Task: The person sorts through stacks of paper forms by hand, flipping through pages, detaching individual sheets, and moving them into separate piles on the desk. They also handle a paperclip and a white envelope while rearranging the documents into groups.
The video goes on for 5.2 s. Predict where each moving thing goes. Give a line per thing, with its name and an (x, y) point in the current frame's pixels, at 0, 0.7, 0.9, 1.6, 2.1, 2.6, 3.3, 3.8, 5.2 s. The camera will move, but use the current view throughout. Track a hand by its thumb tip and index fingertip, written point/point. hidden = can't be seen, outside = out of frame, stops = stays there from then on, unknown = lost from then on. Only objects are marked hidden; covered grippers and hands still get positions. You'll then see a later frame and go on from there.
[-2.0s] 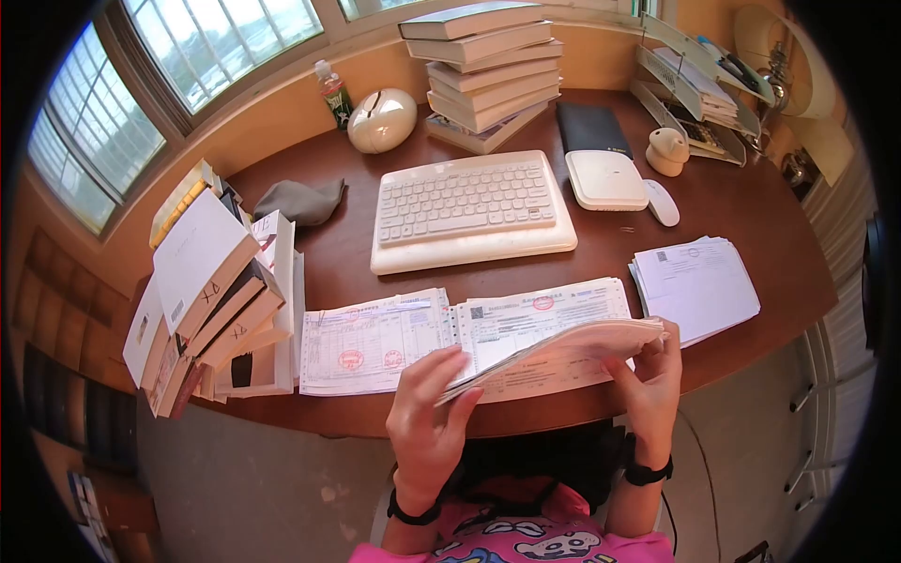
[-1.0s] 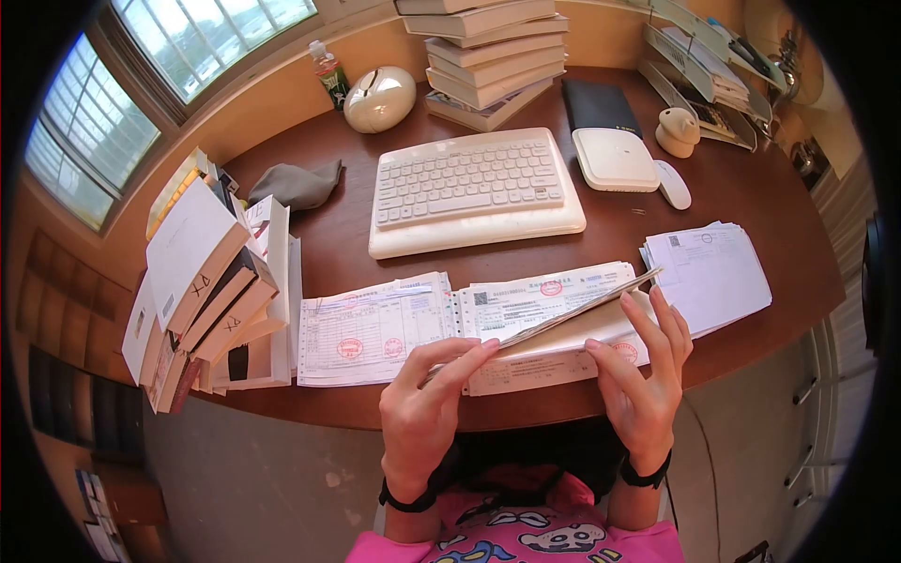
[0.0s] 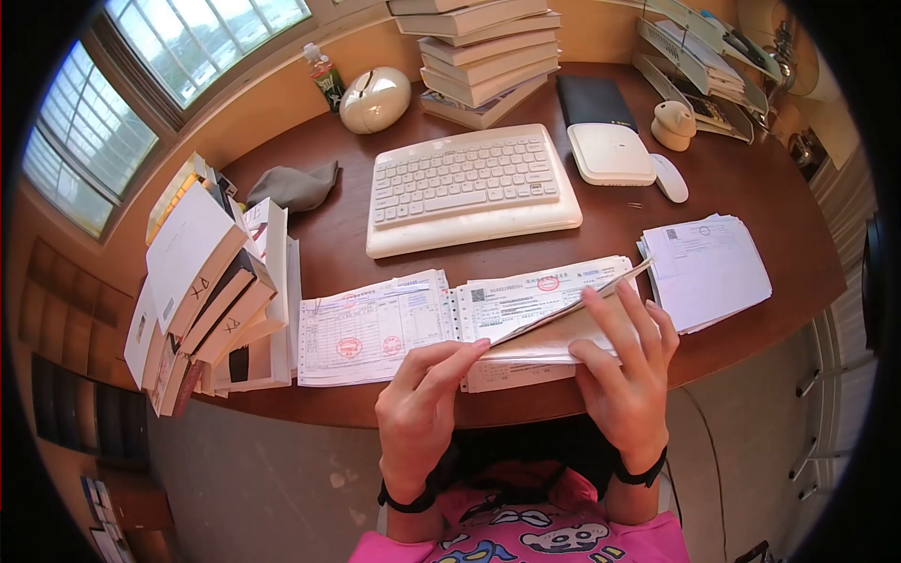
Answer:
stack of stamped paper forms: (546, 335) (542, 341) (542, 341) (539, 337) (533, 344) (518, 350) (542, 349) (542, 375) (513, 385)
thin form sheet with red stamp: hidden hidden hidden hidden hidden hidden hidden (496, 126) (369, 334)
left hand: (457, 364)/(478, 339) (461, 364)/(480, 337) (458, 365)/(482, 338) (452, 372)/(491, 343) (452, 375)/(496, 351) (448, 374)/(488, 350) (456, 372)/(478, 349) (456, 384)/(479, 359) (459, 402)/(474, 372)
right hand: (589, 352)/(581, 343) (578, 364)/(555, 337) (575, 365)/(554, 339) (567, 368)/(551, 341) (563, 363)/(565, 340) (548, 373)/(542, 355) (599, 368)/(608, 327) (630, 36)/(587, 16) (442, 360)/(427, 306)

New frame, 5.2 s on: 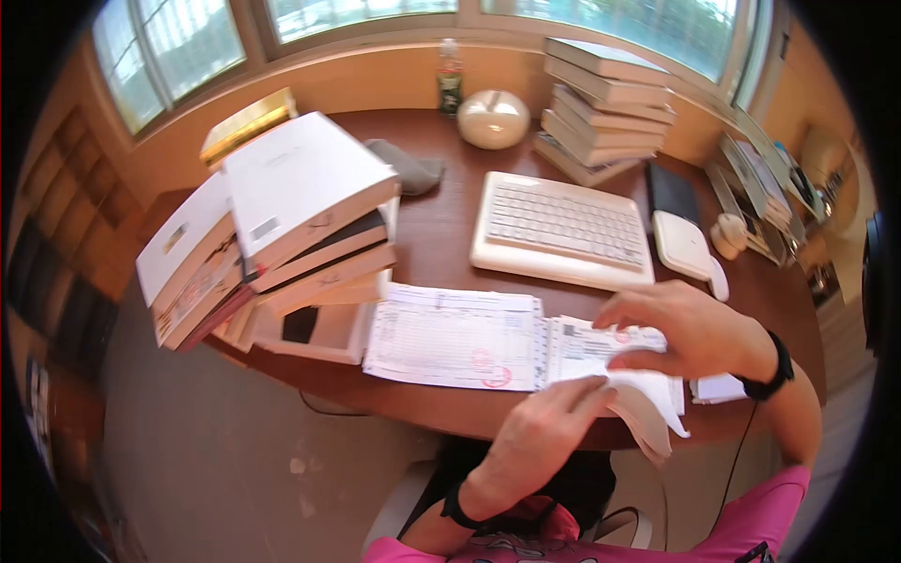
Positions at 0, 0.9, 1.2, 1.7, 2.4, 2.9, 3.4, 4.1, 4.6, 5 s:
stack of stamped paper forms: (636, 403) (650, 392) (650, 393) (651, 393) (645, 390) (648, 389) (629, 385) (634, 382) (629, 365) (636, 366)
left hand: (581, 414)/(606, 389) (602, 381)/(618, 368) (595, 387)/(613, 376) (577, 391)/(609, 384) (590, 394)/(606, 381) (592, 374)/(606, 362) (598, 361)/(597, 341) (572, 399)/(554, 353) (567, 375)/(560, 362) (579, 378)/(570, 357)
right hand: (616, 370)/(606, 325) (662, 406)/(669, 371) (666, 397)/(671, 361) (675, 341)/(679, 334) (671, 352)/(678, 341) (693, 454)/(694, 369) (644, 423)/(659, 384) (664, 390)/(676, 348) (668, 380)/(666, 361) (666, 385)/(665, 362)

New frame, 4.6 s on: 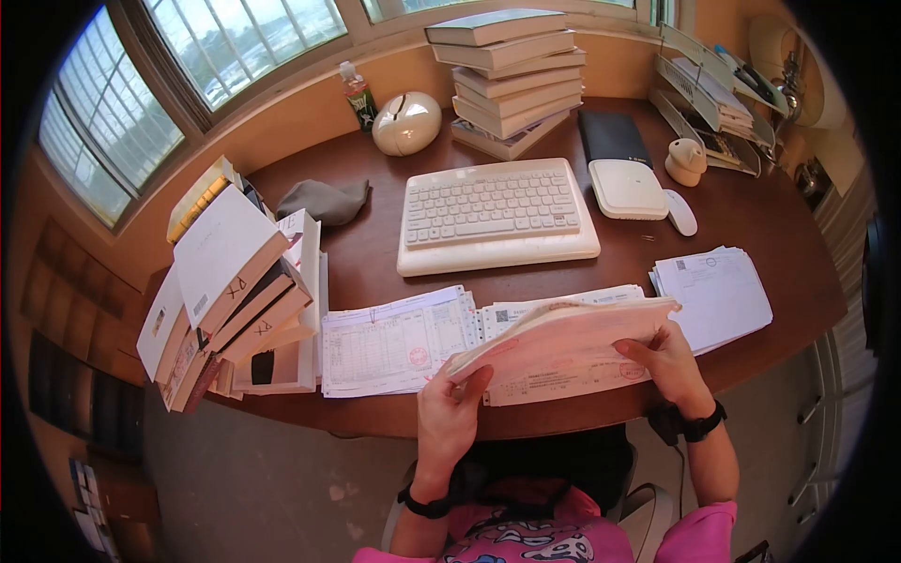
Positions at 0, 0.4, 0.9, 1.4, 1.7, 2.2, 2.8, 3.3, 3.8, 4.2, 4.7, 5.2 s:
stack of stamped paper forms: (563, 342) (570, 342) (571, 358) (543, 321) (524, 341) (561, 384) (581, 382) (592, 386) (599, 375) (601, 369) (605, 377) (576, 376)
left hand: (487, 367)/(484, 354) (499, 369)/(489, 349) (505, 390)/(496, 349) (559, 411)/(537, 333) (513, 371)/(498, 335) (512, 376)/(531, 344) (538, 377)/(573, 370) (545, 370)/(578, 379) (538, 370)/(573, 369) (532, 371)/(573, 364) (532, 373)/(566, 360) (514, 396)/(546, 363)
right hand: (617, 348)/(615, 325) (616, 354)/(613, 328) (641, 355)/(633, 329) (620, 367)/(616, 322) (622, 371)/(618, 335) (604, 373)/(598, 336) (597, 375)/(562, 373) (602, 384)/(576, 375) (603, 382)/(585, 365) (600, 384)/(590, 360) (600, 388)/(599, 356) (619, 388)/(614, 344)

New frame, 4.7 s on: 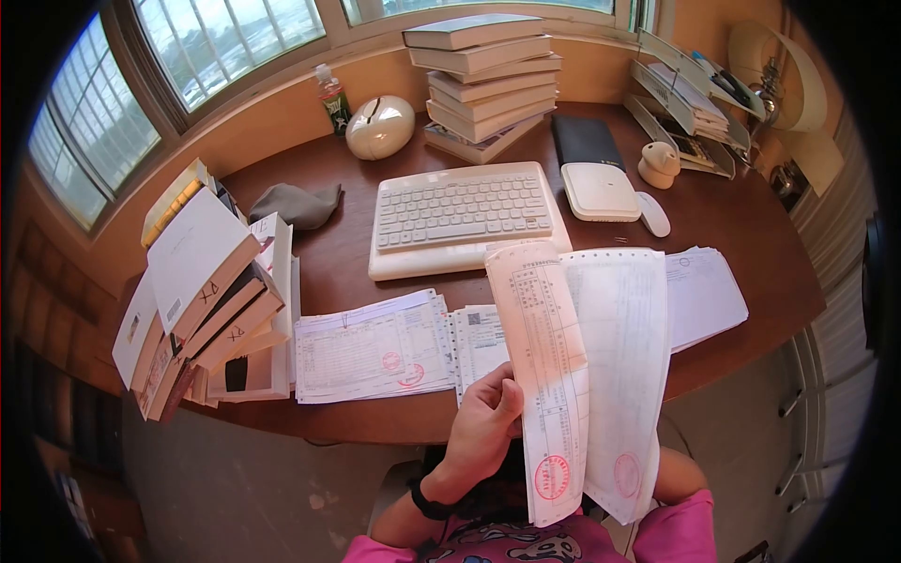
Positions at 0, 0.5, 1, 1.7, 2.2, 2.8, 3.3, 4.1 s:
stack of stamped paper forms: (580, 377) (550, 376) (564, 403) (549, 348) (556, 357) (566, 359) (559, 353) (537, 387)
left hand: (506, 375)/(540, 361) (489, 398)/(519, 365) (553, 427)/(538, 392) (462, 418)/(429, 373) (472, 399)/(443, 365) (501, 385)/(469, 353) (502, 388)/(454, 341) (453, 409)/(455, 402)
right hand: (575, 389)/(573, 356) (595, 387)/(587, 344) (585, 381)/(592, 375) (606, 323)/(607, 281) (595, 350)/(587, 303) (597, 354)/(587, 306) (604, 348)/(601, 299) (578, 345)/(569, 337)

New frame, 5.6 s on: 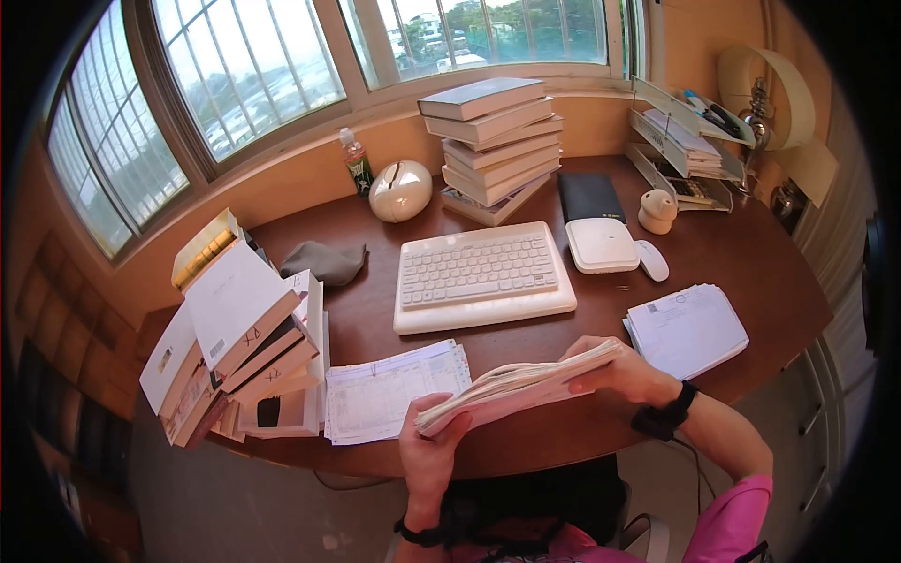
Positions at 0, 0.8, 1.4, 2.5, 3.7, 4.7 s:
stack of stamped paper forms: (517, 387) (518, 392) (524, 385) (536, 395) (569, 387) (562, 387)
left hand: (469, 415)/(453, 397) (468, 422)/(458, 400) (460, 416)/(432, 385) (483, 423)/(476, 410) (539, 446)/(485, 397) (530, 454)/(481, 401)
right hand: (570, 389)/(561, 366) (578, 392)/(566, 370) (606, 375)/(597, 339) (598, 380)/(585, 368) (677, 346)/(663, 291) (687, 332)/(680, 291)

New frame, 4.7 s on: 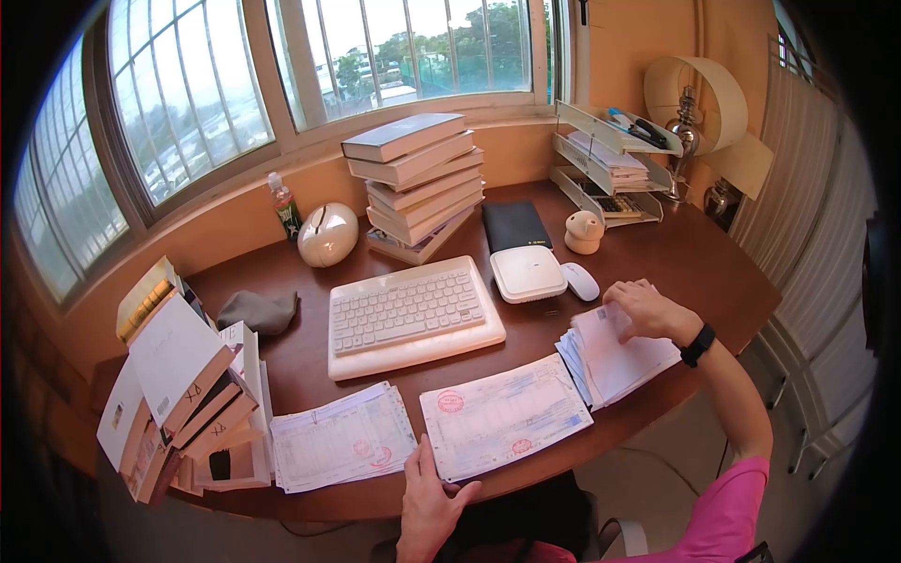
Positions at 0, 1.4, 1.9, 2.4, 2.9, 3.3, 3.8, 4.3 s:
white envelope: (622, 349) (622, 341) (628, 346) (657, 344) (634, 349) (631, 355) (623, 360) (632, 352)
left hand: (477, 485)/(421, 439) (574, 426)/(559, 396) (591, 408)/(567, 385) (560, 383)/(568, 378) (600, 384)/(574, 362) (593, 364)/(554, 353) (603, 359)/(574, 344) (605, 375)/(600, 362)
right hand: (622, 346)/(611, 308) (628, 385)/(625, 358) (635, 386)/(629, 366) (653, 374)/(643, 366) (671, 388)/(662, 376) (667, 396)/(659, 382) (665, 399)/(656, 385) (659, 395)/(668, 370)

